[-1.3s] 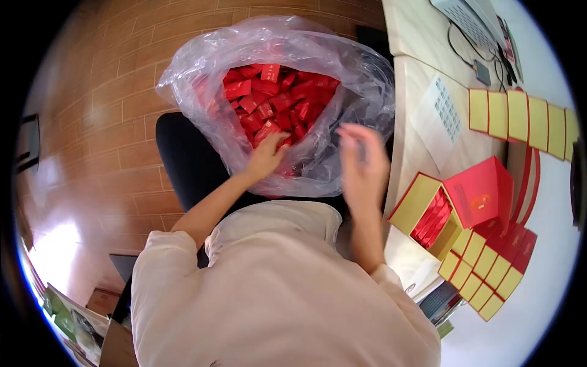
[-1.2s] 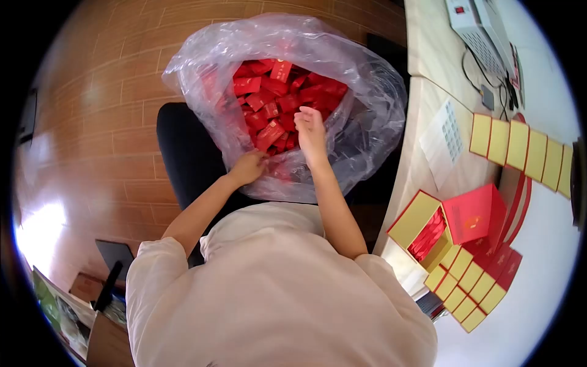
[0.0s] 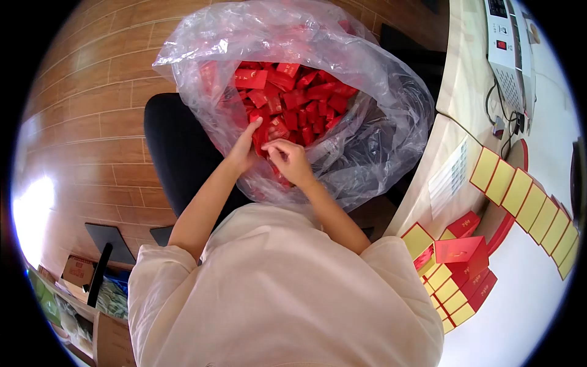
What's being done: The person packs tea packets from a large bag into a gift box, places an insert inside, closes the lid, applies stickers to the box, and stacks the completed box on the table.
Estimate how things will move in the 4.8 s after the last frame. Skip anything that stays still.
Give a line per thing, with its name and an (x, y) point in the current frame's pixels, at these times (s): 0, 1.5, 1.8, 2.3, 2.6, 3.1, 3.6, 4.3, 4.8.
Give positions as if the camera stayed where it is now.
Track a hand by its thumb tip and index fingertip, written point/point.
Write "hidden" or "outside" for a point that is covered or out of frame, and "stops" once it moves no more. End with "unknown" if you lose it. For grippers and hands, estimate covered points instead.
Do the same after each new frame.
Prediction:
bunch of red tea packets: (260, 136) (265, 137) (265, 139) (266, 140) (260, 134) (267, 130) (257, 126) (303, 170) (283, 238)
left hand: (260, 118)/(272, 123) (266, 118)/(265, 117) (272, 123)/(260, 117) (278, 137)/(261, 119) (267, 126)/(252, 116) (278, 135)/(255, 107) (272, 124)/(244, 105) (313, 168)/(303, 135) (290, 231)/(279, 200)
right hand: (272, 145)/(269, 140) (296, 136)/(301, 125) (284, 136)/(284, 129) (304, 132)/(313, 124) (276, 137)/(285, 116) (273, 120)/(279, 117) (262, 79)/(268, 77) (326, 139)/(323, 135) (293, 225)/(293, 200)

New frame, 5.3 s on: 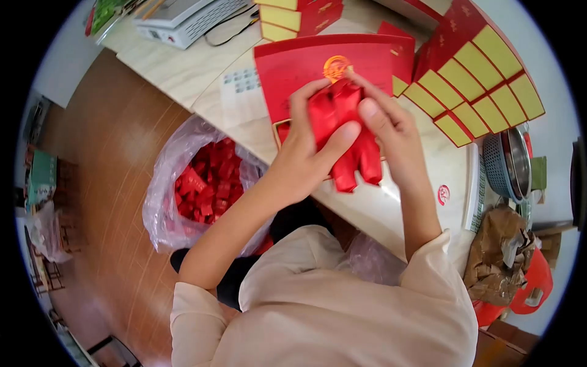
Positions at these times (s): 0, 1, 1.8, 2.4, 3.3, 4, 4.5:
bunch of red tea packets: (345, 133) (358, 144) (337, 142) stops
bunch of red tea packets: hidden hidden hidden hidden (219, 209) (231, 211) (242, 217)
left hand: (350, 131)/(319, 85) (360, 118)/(357, 96) (214, 213)/(207, 213) (184, 240)/(181, 251) (192, 233)/(178, 240) (199, 231)/(195, 230) (208, 225)/(199, 222)
right hand: (357, 105)/(348, 80) (365, 118)/(372, 100) (193, 230)/(190, 224) (188, 223)/(175, 211) (221, 210)/(222, 203) (217, 206)/(229, 207) (227, 208)/(240, 209)

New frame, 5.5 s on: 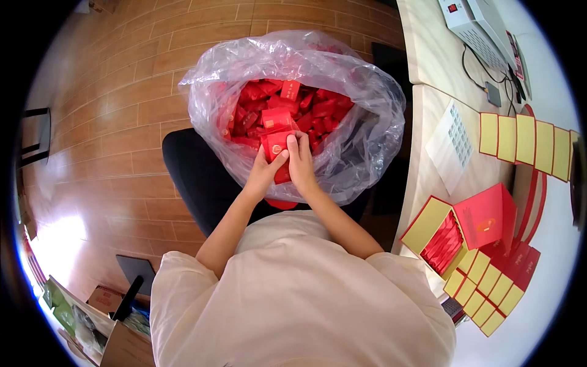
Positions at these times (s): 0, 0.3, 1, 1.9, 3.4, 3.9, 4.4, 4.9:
bunch of red tea packets: (279, 154) (282, 170) (256, 163) (253, 142) (322, 179) (317, 185) (314, 175) (309, 179)
left hand: (282, 151)/(279, 138) (284, 166)/(283, 155) (256, 157)/(250, 146) (257, 136)/(247, 132) (306, 164)/(274, 136) (309, 180)/(267, 146) (295, 156)/(273, 128) (302, 169)/(272, 137)
right hand: (295, 135)/(290, 134) (296, 140)/(295, 138) (273, 165)/(275, 163) (308, 138)/(289, 135) (331, 203)/(341, 206) (327, 197)/(329, 204) (321, 205)/(328, 210) (320, 204)/(323, 213)

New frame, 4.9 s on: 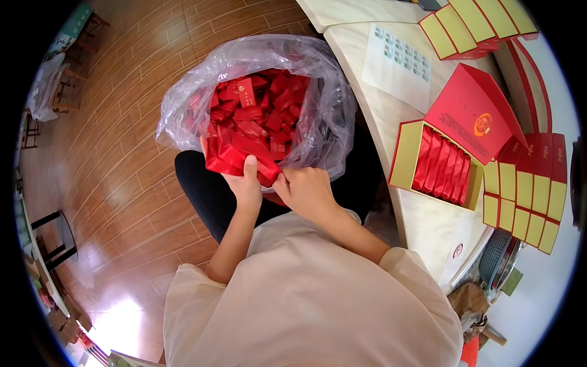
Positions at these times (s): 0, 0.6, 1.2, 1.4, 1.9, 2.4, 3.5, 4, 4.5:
bunch of red tea packets: (240, 156) (282, 190) (407, 194) (504, 201) (477, 192) (468, 195) (459, 189) stops
left hand: (249, 154)/(218, 141) (295, 187)/(261, 150) (426, 204)/(428, 153) (515, 205)/(514, 172) (492, 186)/(484, 162) (488, 182)/(480, 167) (239, 152)/(241, 146) (218, 156)/(220, 151) (219, 153)/(220, 149)
right hand: (279, 177)/(289, 185) (289, 174)/(283, 144) (447, 197)/(448, 160) (526, 198)/(522, 176) (503, 176)/(490, 170) (493, 176)/(487, 175) (348, 138)/(345, 132) (245, 153)/(246, 131) (256, 156)/(259, 147)

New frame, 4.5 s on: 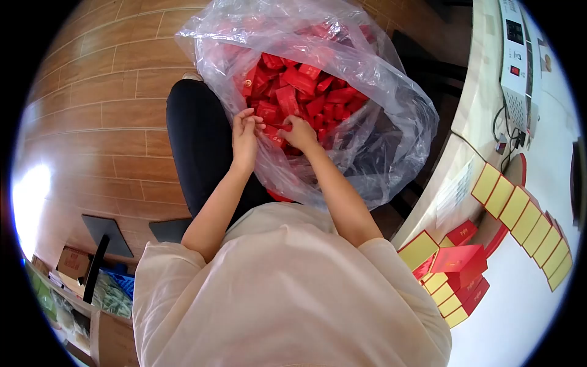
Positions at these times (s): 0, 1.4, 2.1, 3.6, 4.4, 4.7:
small bunch of red tea packets: (283, 128) (281, 137) (333, 213) (337, 267) (377, 258) (398, 280)
left hand: (251, 117)/(253, 109) (283, 123)/(292, 123) (341, 208)/(345, 162) (345, 238)/(345, 234) (391, 254)/(402, 216) (404, 261)/(421, 235)
right hand: (279, 136)/(285, 126) (314, 147)/(327, 136) (364, 221)/(380, 208) (371, 251)/(376, 248) (377, 229)/(362, 221) (399, 269)/(402, 249)

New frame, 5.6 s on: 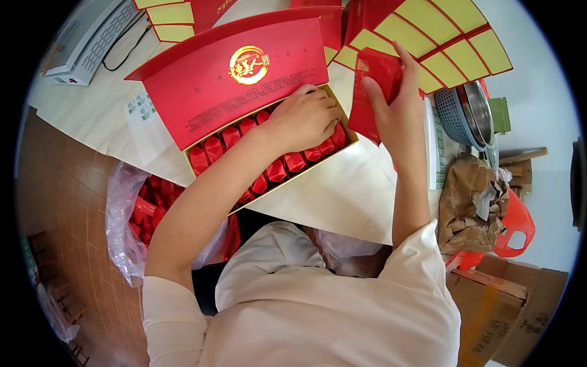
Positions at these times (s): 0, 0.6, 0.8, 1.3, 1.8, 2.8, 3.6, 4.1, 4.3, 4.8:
small bunch of red tea packets: (374, 95) (332, 102) (334, 107) (334, 116) (329, 126) (337, 125) hidden hidden hidden hidden
translucent paper insert with red logo: hidden (388, 160) (388, 160) (388, 160) (388, 160) (398, 167) (245, 203) (233, 172) (238, 166) (231, 171)
left hand: (332, 121)/(333, 118) (317, 118)/(317, 117) (315, 112)/(314, 110) (312, 103)/(311, 102) (309, 88)/(313, 83) (309, 137)/(316, 120) (151, 178)/(155, 167) (170, 185)/(169, 173) (176, 192)/(160, 166) (196, 183)/(188, 157)
right hand: (371, 81)/(398, 48) (335, 97)/(336, 72) (333, 94)/(332, 78) (317, 74)/(330, 82) (316, 78)/(331, 67) (396, 165)/(414, 148) (313, 115)/(298, 109) (265, 117)/(258, 111) (263, 122)/(257, 113) (239, 167)/(243, 122)

